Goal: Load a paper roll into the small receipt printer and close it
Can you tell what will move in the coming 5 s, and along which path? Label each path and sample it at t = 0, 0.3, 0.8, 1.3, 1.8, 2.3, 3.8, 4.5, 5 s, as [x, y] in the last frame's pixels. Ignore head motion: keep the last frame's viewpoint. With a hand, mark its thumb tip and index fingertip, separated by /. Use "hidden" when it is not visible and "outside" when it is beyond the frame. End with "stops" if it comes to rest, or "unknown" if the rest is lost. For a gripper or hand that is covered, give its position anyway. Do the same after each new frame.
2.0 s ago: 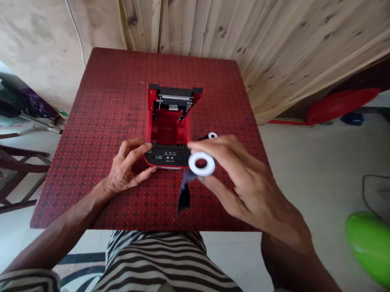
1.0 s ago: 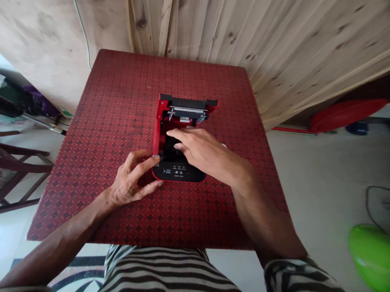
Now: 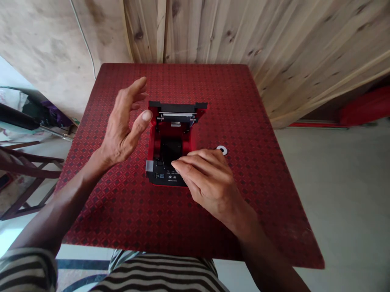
left hand: [151, 118]/[147, 81] [156, 127]/[164, 109] [166, 200]/[170, 155] [168, 192]/[170, 158] [164, 191]/[161, 158] [154, 185]/[151, 165] [157, 188]/[151, 164] stops
right hand: [182, 166]/[172, 167] [184, 168]/[174, 171] [180, 172]/[171, 170] [182, 172]/[170, 170] [197, 180]/[196, 167] [176, 188]/[190, 165] [178, 187]/[190, 167] [201, 165]/[192, 156] [171, 145]/[168, 147]

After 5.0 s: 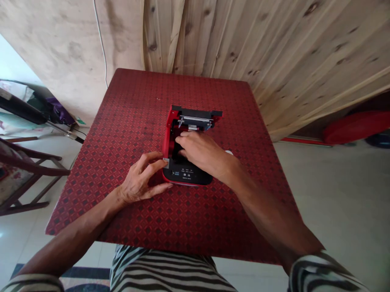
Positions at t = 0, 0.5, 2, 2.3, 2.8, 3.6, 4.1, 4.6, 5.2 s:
black paper roll with white end: [180, 148] [214, 157] [207, 201] stops
black paper roll with white end: [229, 152] hidden [309, 167] [202, 158] [182, 150] [186, 152] [190, 151] hidden hidden
left hand: [170, 184]/[168, 162] [170, 183]/[168, 162] [170, 183]/[168, 161] [170, 183]/[167, 160] [170, 183]/[168, 161] [170, 185]/[168, 161] [187, 118]/[186, 89] [181, 195]/[190, 152] [182, 192]/[190, 154]
right hand: [183, 147]/[179, 149] [210, 164]/[209, 153] [293, 179]/[297, 158] [202, 167]/[190, 154] [186, 150]/[182, 149] [188, 166]/[183, 164] [192, 165]/[183, 165] [192, 172]/[184, 172] [194, 172]/[189, 167]

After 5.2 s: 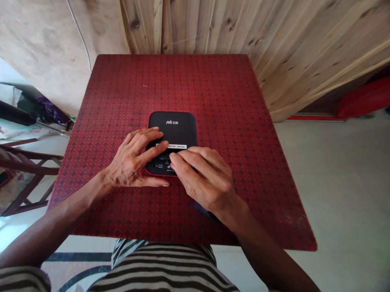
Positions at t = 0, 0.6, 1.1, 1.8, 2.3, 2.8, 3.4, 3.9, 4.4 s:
black paper roll with white end: hidden hidden hidden hidden [171, 142] [167, 137] [232, 121] [213, 136] [213, 135]
left hand: [168, 185]/[172, 145] [156, 175]/[150, 157] [156, 175]/[151, 155] [156, 172]/[148, 154] [156, 174]/[150, 155] [157, 176]/[150, 154] [157, 175]/[151, 152] [157, 174]/[151, 153] [161, 178]/[151, 151]
right hand: [176, 164]/[169, 159] [194, 150]/[190, 156] [192, 153]/[190, 156] [193, 152]/[189, 154] [207, 146]/[198, 144] [168, 137]/[166, 140] [219, 130]/[224, 118] [206, 140]/[210, 133] [203, 194]/[192, 177]

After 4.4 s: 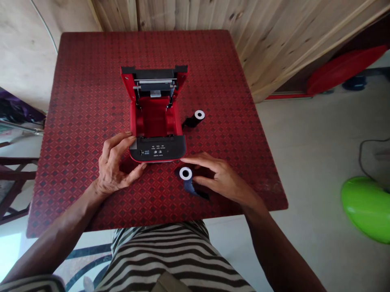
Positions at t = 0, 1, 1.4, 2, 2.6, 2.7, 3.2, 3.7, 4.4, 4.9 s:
red and black receipt printer with hinged lid: [156, 122] [159, 124] [160, 124] [155, 123] [156, 126] [157, 128] [157, 129] [156, 130] stops
black paper roll with white end: [185, 174] [153, 126] [154, 125] [152, 127] [154, 124] [155, 130] hidden hidden hidden hidden
left hand: [149, 166]/[135, 139] [147, 165]/[133, 137] [146, 165]/[133, 137] [128, 145]/[113, 104] [135, 99]/[146, 83] [137, 118]/[150, 98] [156, 174]/[157, 130] [158, 170]/[158, 131] [145, 164]/[135, 143] [144, 164]/[134, 143]
right hand: [192, 176]/[181, 161] [159, 123]/[154, 126] [157, 124]/[151, 127] [154, 141]/[151, 142] [168, 144]/[157, 152] [170, 145]/[158, 151] [169, 147]/[160, 150] [167, 150]/[164, 143] [162, 164]/[173, 137] [161, 165]/[174, 137]

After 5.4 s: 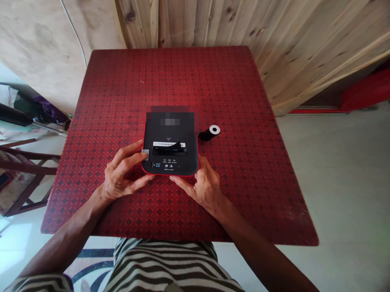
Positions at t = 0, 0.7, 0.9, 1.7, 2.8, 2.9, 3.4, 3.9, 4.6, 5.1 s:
red and black receipt printer with hinged lid: [170, 144] [171, 144] [171, 138] [171, 137] [169, 134] [170, 134] [168, 136] [170, 135] stops
black paper roll with white end: hidden hidden [169, 140] [165, 135] [199, 188] [196, 188] stops
black paper roll with white end: [212, 131] [212, 131] [212, 131] [212, 131] [212, 131] [212, 131] [212, 131] [334, 190] [167, 137] [167, 137]
right hand: [171, 177]/[185, 154] [172, 175]/[186, 152] [172, 175]/[185, 152] [170, 132]/[165, 136] [195, 194]/[192, 181] [191, 192]/[188, 182] [208, 141]/[215, 125] [337, 203]/[258, 157] [172, 137]/[167, 135] [169, 138]/[165, 138]

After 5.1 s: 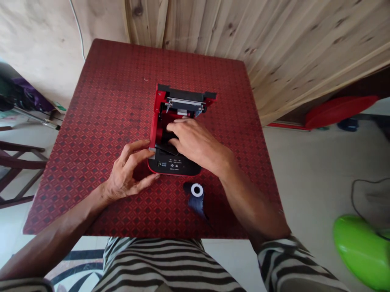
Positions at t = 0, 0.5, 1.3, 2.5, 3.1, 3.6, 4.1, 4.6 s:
left hand: [158, 175]/[154, 151] [154, 177]/[145, 140] [165, 192]/[174, 141] [157, 172]/[156, 154] [157, 172]/[153, 153] [159, 172]/[153, 153] [157, 172]/[154, 153] [158, 173]/[156, 152]
right hand: [172, 138]/[168, 138] [171, 154]/[164, 153] [180, 159]/[174, 158] [194, 147]/[189, 152] [195, 147]/[189, 148] [194, 149]/[188, 148] [206, 144]/[200, 139] [171, 133]/[167, 137]

